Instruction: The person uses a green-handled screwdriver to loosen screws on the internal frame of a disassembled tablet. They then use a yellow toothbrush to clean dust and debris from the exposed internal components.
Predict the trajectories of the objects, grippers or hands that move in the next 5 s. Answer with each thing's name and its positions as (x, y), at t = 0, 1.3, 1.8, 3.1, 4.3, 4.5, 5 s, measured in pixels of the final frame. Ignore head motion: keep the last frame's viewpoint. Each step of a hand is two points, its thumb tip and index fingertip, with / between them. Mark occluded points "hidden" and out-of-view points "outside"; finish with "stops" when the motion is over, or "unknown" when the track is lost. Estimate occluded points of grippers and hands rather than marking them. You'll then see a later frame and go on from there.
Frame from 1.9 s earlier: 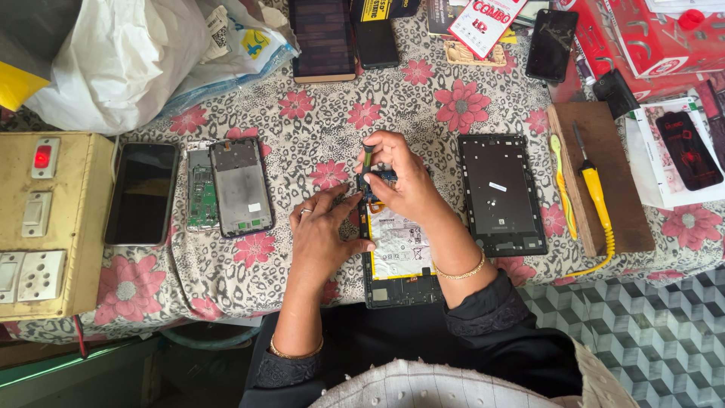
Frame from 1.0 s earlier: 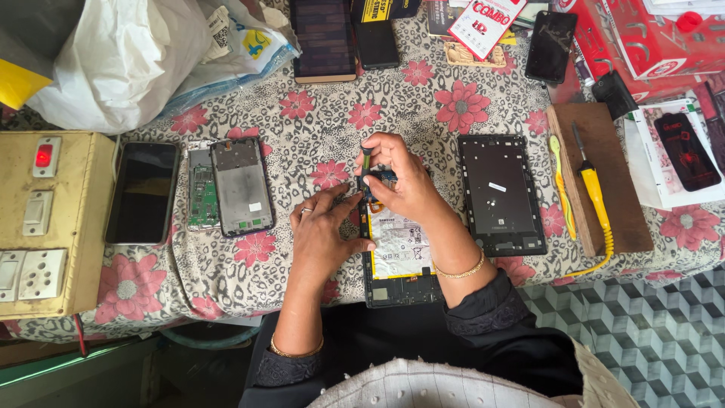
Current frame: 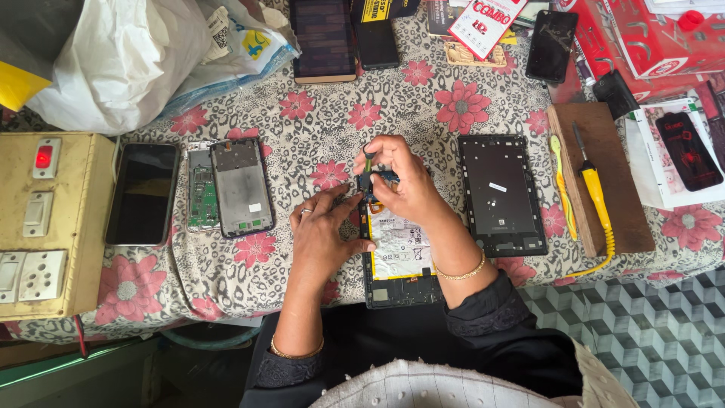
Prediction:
green-handled screwdriver: (367, 172) (369, 174) (401, 165) (536, 162) (407, 159) (394, 150) (371, 154)
left hand: (373, 254)/(359, 196) (373, 252)/(359, 195) (373, 236)/(354, 196) (493, 193)/(487, 188) (380, 239)/(347, 178) (378, 239)/(361, 189) (377, 237)/(362, 193)
right hand: (366, 177)/(370, 148) (372, 178)/(374, 160) (401, 173)/(409, 153) (535, 160)/(571, 137) (402, 161)/(429, 140) (393, 149)/(419, 126) (364, 160)/(379, 134)

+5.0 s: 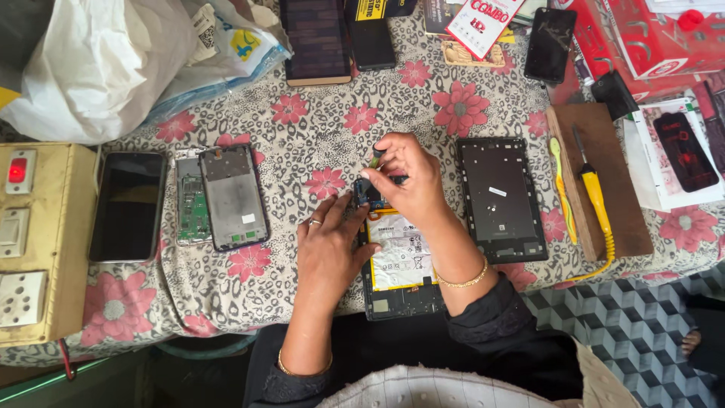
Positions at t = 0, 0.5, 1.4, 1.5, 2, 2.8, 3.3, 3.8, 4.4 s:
green-handled screwdriver: (373, 165) (372, 166) (371, 169) (371, 170) (362, 178) (367, 172) stops
right hand: (365, 172)/(381, 145) (365, 170)/(380, 147) (364, 172)/(378, 149) (363, 173)/(377, 151) (358, 188)/(367, 164) (365, 177)/(376, 150) (358, 180)/(378, 140) (362, 171)/(381, 139) (364, 173)/(381, 143)

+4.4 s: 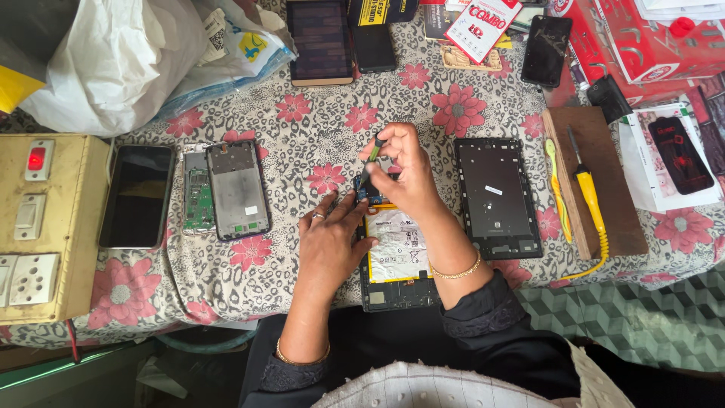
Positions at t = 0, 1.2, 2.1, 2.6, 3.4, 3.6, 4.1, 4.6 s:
right hand: (365, 168)/(382, 138) (366, 163)/(380, 136) (367, 164)/(382, 132) (365, 172)/(374, 143) (359, 166)/(373, 117) (357, 166)/(371, 125) (366, 165)/(382, 128) (363, 168)/(377, 130)

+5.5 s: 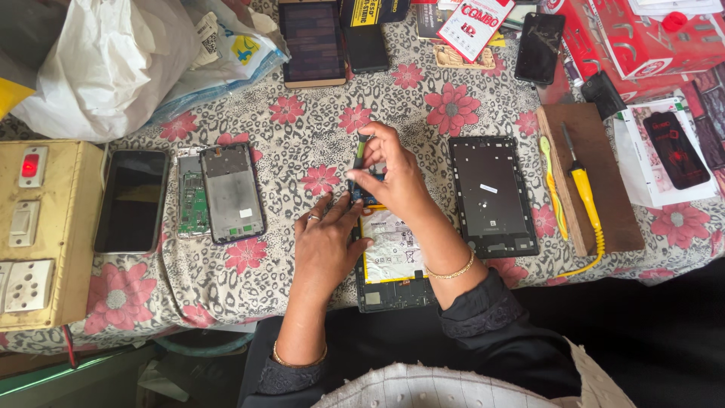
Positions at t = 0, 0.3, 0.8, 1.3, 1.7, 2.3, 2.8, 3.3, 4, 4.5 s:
right hand: (351, 171)/(363, 130) (352, 174)/(358, 136) (353, 170)/(368, 135) (354, 165)/(373, 136) (349, 179)/(358, 149) (351, 168)/(369, 124) (351, 172)/(359, 129) (343, 181)/(350, 136) (356, 172)/(360, 127) (356, 171)/(361, 127)

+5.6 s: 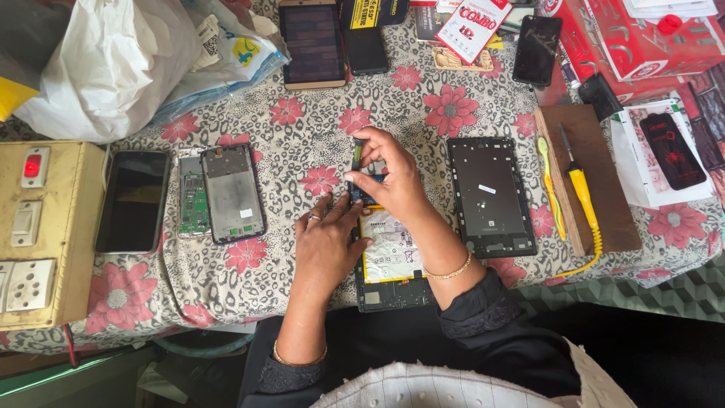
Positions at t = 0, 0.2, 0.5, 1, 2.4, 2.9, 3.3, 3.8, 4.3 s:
green-handled screwdriver: (356, 162) (357, 162) (360, 159) (360, 160) (388, 144) (510, 158) (517, 160) (526, 159) (418, 156)
right hand: (348, 175)/(358, 135) (356, 173)/(360, 135) (354, 170)/(365, 133) (360, 170)/(367, 132) (378, 157)/(399, 118) (499, 163)/(540, 126) (507, 165)/(545, 129) (515, 162)/(560, 128) (412, 163)/(443, 131)

